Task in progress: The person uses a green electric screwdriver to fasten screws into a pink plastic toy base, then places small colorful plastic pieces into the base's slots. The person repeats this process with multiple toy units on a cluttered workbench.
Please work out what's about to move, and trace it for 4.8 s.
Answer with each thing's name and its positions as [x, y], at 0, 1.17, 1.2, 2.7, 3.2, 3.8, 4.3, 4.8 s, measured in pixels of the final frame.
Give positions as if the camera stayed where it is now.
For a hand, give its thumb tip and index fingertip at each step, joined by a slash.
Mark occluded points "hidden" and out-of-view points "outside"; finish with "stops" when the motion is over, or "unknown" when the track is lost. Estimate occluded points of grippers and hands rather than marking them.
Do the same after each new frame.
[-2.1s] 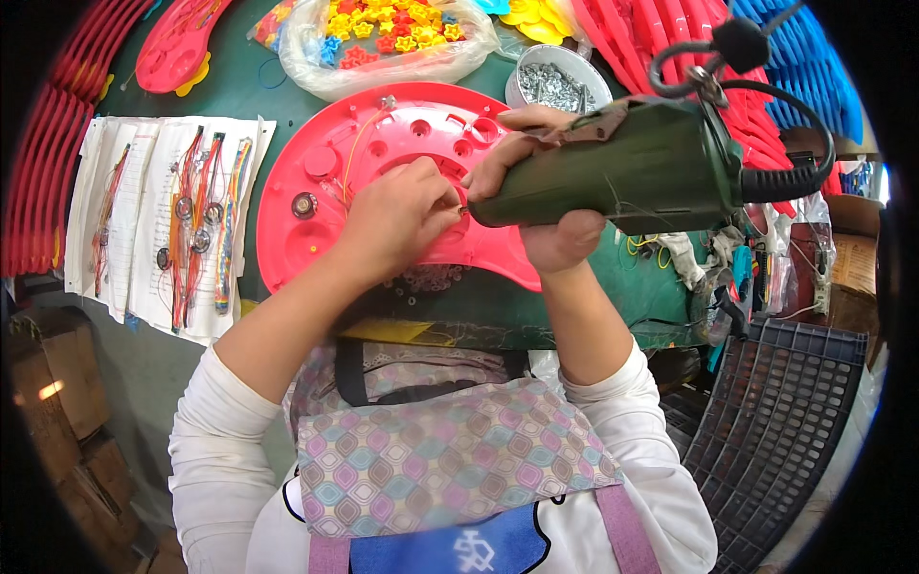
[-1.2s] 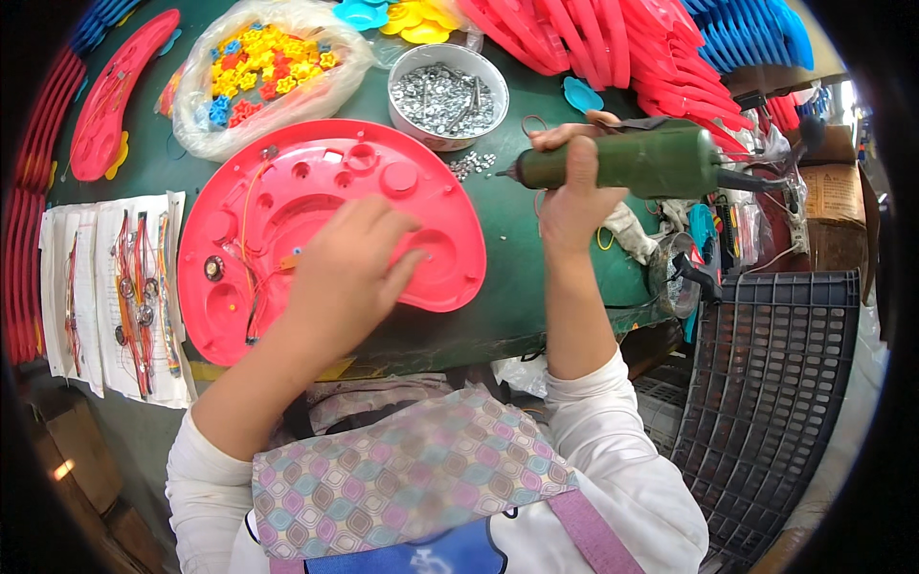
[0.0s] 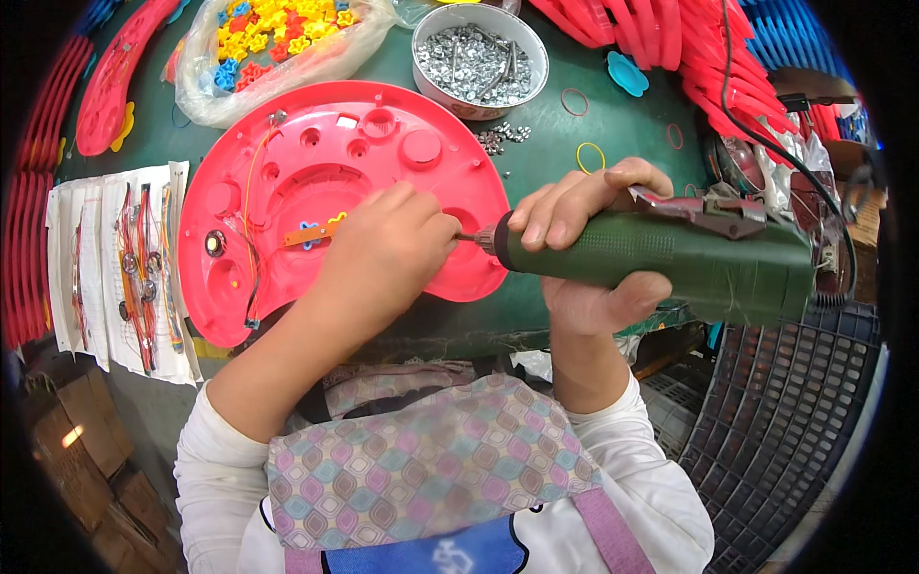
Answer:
green electric screwdriver: [653, 258] [548, 250] [529, 249] [612, 267] [612, 247] [625, 200] [673, 172] [671, 278]
left hand: [447, 241]/[448, 230] [371, 241]/[357, 230] [362, 240]/[347, 227] [338, 252]/[329, 231] [428, 295]/[447, 253] [429, 292]/[442, 259] [419, 311]/[444, 244] [426, 257]/[420, 224]
right hand: [680, 321]/[610, 153] [538, 297]/[445, 97] [506, 294]/[426, 93] [716, 410]/[543, 108] [663, 337]/[543, 149] [690, 286]/[553, 122] [655, 151]/[635, 107] [763, 399]/[704, 147]

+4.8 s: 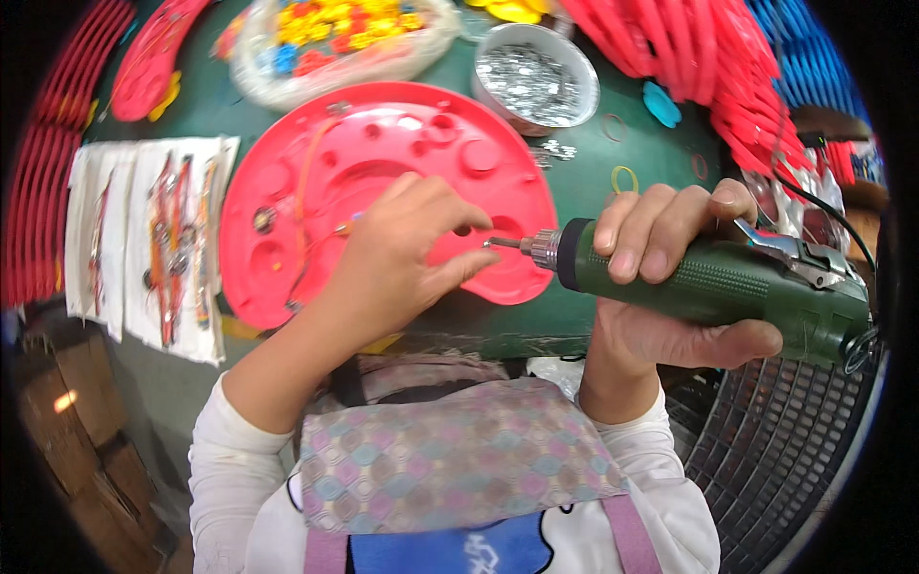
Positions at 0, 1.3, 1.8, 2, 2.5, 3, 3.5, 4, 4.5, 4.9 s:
green electric screwdriver: [704, 284] [246, 280] [273, 193] [399, 174] [553, 204] [639, 232] [693, 198] [696, 118] [672, 102] [706, 125]
small round wired speaker: [263, 220] [263, 220] [263, 220] [263, 220] [349, 165] [439, 122] [448, 137] stops
thin yellow and red wire harness: [303, 179] [303, 179] [303, 179] [303, 179] [300, 195] [369, 219] [379, 219] stops
left hand: [478, 257]/[476, 226] [275, 260]/[246, 213] [275, 262]/[241, 217] [268, 257]/[249, 222] [279, 243]/[269, 225] [434, 129]/[440, 108] [433, 146]/[444, 132] [460, 103]/[476, 85] [502, 131]/[505, 122] [508, 97]/[518, 82]
right hand: [770, 389]/[736, 186] [199, 314]/[244, 196] [229, 231]/[250, 157] [466, 123]/[347, 83] [630, 187]/[505, 122] [697, 232]/[604, 161] [750, 205]/[678, 136] [709, 115]/[664, 58] [697, 105]/[625, 53] [777, 187]/[697, 54]

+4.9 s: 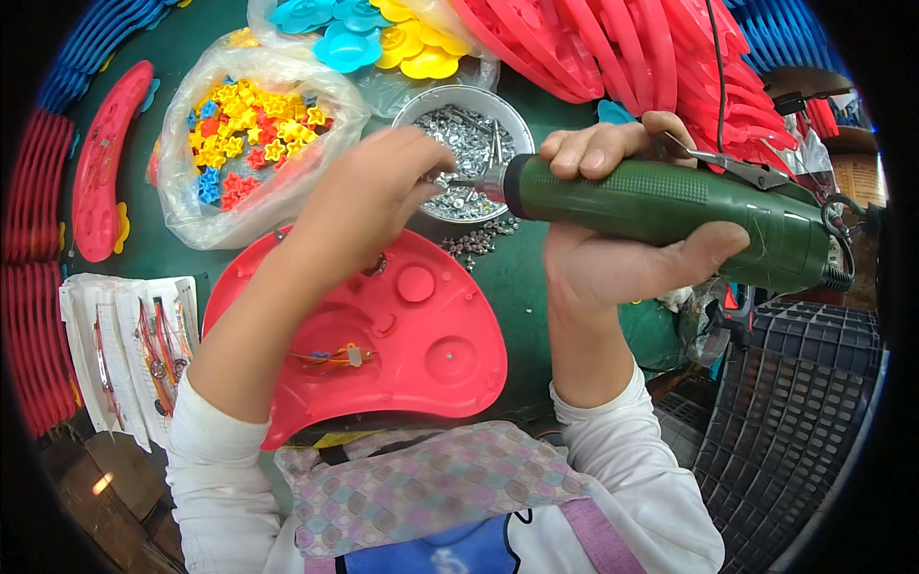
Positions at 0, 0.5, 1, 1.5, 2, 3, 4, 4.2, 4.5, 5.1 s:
green electric screwdriver: [661, 211] [570, 274] [552, 299] [532, 269] [470, 218] [449, 289] [450, 268] [448, 257] [344, 288] [674, 244]
left hand: [432, 187]/[439, 167] [374, 262]/[369, 239] [371, 270]/[362, 255] [379, 265]/[370, 255] [381, 266]/[371, 250] [367, 289]/[357, 259] [366, 281]/[349, 259] [371, 280]/[355, 257] [371, 278]/[352, 263] [292, 332]/[293, 315]
right hand: [752, 273]/[647, 108] [695, 348]/[559, 144] [659, 395]/[525, 175] [638, 324]/[485, 165] [581, 280]/[412, 153] [639, 391]/[417, 142] [608, 346]/[423, 148] [601, 319]/[420, 156] [512, 387]/[330, 193] [715, 223]/[658, 192]

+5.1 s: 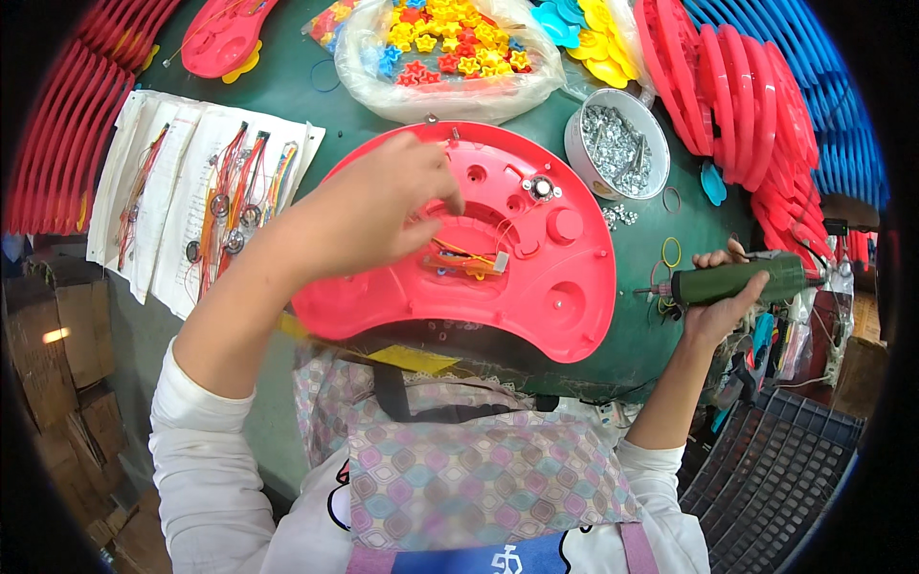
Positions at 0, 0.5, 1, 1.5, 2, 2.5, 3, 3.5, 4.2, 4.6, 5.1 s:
green electric screwdriver: [735, 281] [716, 217] stops
thin yellow and red wire harness: [459, 251] [443, 228] [416, 203] [418, 223] [443, 248] [462, 237] [451, 228] [447, 219] [464, 215] [466, 218] [471, 226]
left hand: [431, 219]/[444, 203] [433, 244]/[439, 204] [352, 184]/[360, 175] [390, 202]/[378, 198] [436, 259]/[412, 270] [449, 200]/[455, 229] [425, 202]/[427, 171] [424, 215]/[419, 175] [458, 195]/[456, 172] [463, 204]/[463, 169] [460, 207]/[473, 176]
right hand: [767, 276]/[730, 241] [468, 264]/[463, 225] [482, 246]/[463, 228] [458, 267]/[442, 252] [457, 249]/[459, 224] [470, 232]/[461, 205] [456, 206]/[450, 182] [452, 192]/[439, 179] [492, 176]/[486, 163] [497, 177]/[488, 162] [525, 208]/[529, 198]

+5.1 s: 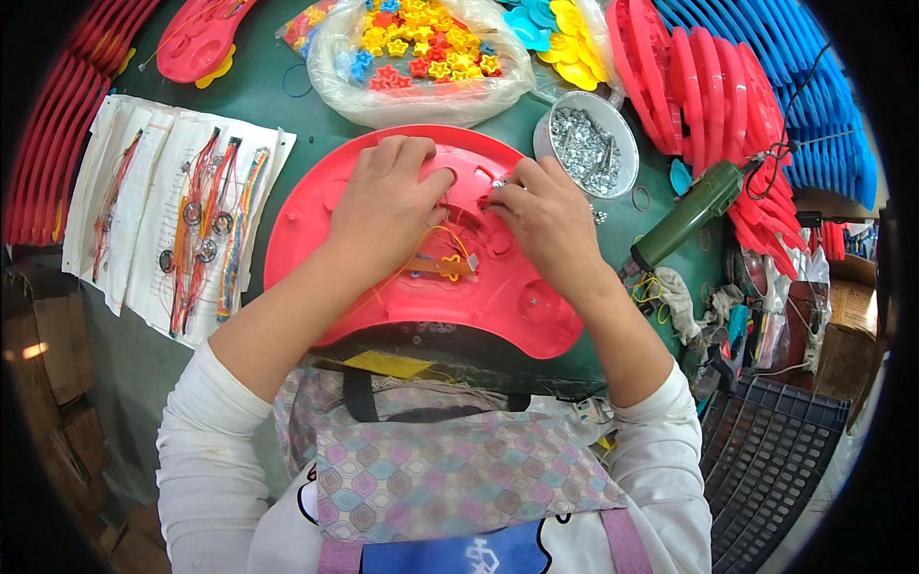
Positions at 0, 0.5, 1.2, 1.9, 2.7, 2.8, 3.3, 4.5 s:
pink plastic toy base: [428, 232] [424, 238] [220, 1] stops
pink plastic toy base: hidden hidden hidden hidden [799, 127] [809, 137] [746, 278] [427, 223]
thin yellow and red wire harness: [442, 230] [413, 236] hidden hidden hidden hidden hidden hidden
yellow plastic flower: hidden hidden hidden [587, 72] [294, 270] [297, 273] [448, 405] hidden
left hand: [431, 211]/[444, 180] [269, 257]/[269, 225] [160, 67]/[160, 66] [559, 82]/[565, 78] [288, 229]/[303, 205] [297, 228]/[314, 202] [630, 384]/[629, 241] [287, 261]/[268, 221]
right hand: [496, 211]/[500, 201] [509, 154]/[512, 144] [562, 31]/[569, 24] [631, 270]/[638, 245] [811, 174]/[816, 181] [829, 197]/[830, 202] [633, 411]/[643, 405] [534, 273]/[558, 234]

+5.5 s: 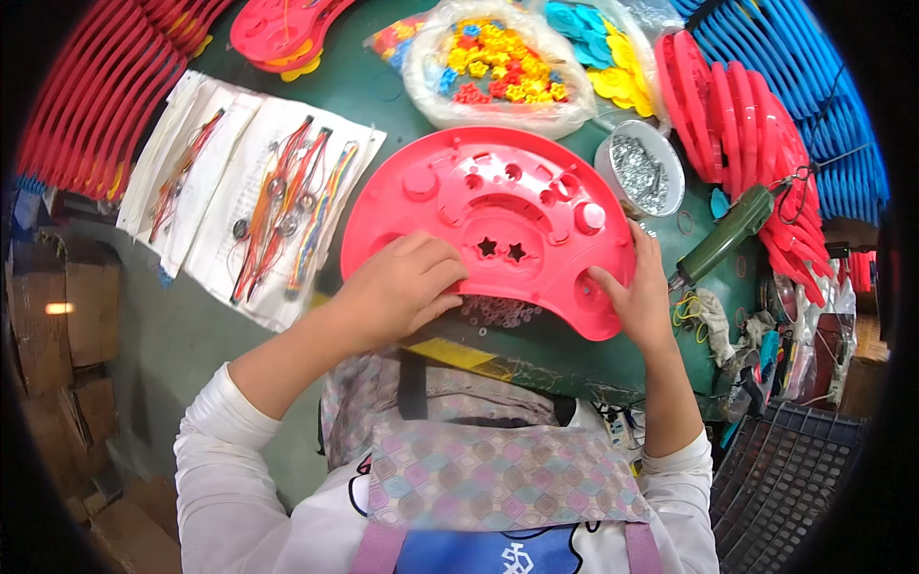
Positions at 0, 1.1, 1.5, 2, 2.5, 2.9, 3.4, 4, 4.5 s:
small clear washer: hidden hidden hidden [482, 331] [510, 328] [532, 257] hidden hidden [513, 254]
left hand: [453, 304]/[456, 270] [467, 257]/[470, 241] [483, 268]/[489, 245] [480, 243]/[477, 233] [489, 258]/[487, 247] [468, 322]/[470, 315] [478, 256]/[484, 246] [484, 253]/[484, 239] [475, 245]/[475, 237]
right hand: [601, 265]/[631, 214] [517, 263]/[513, 242] [513, 270]/[524, 255] [501, 354]/[500, 342] [515, 338]/[512, 325] [537, 268]/[537, 255] [520, 255]/[521, 244] [521, 250]/[522, 242] [646, 223]/[663, 210]

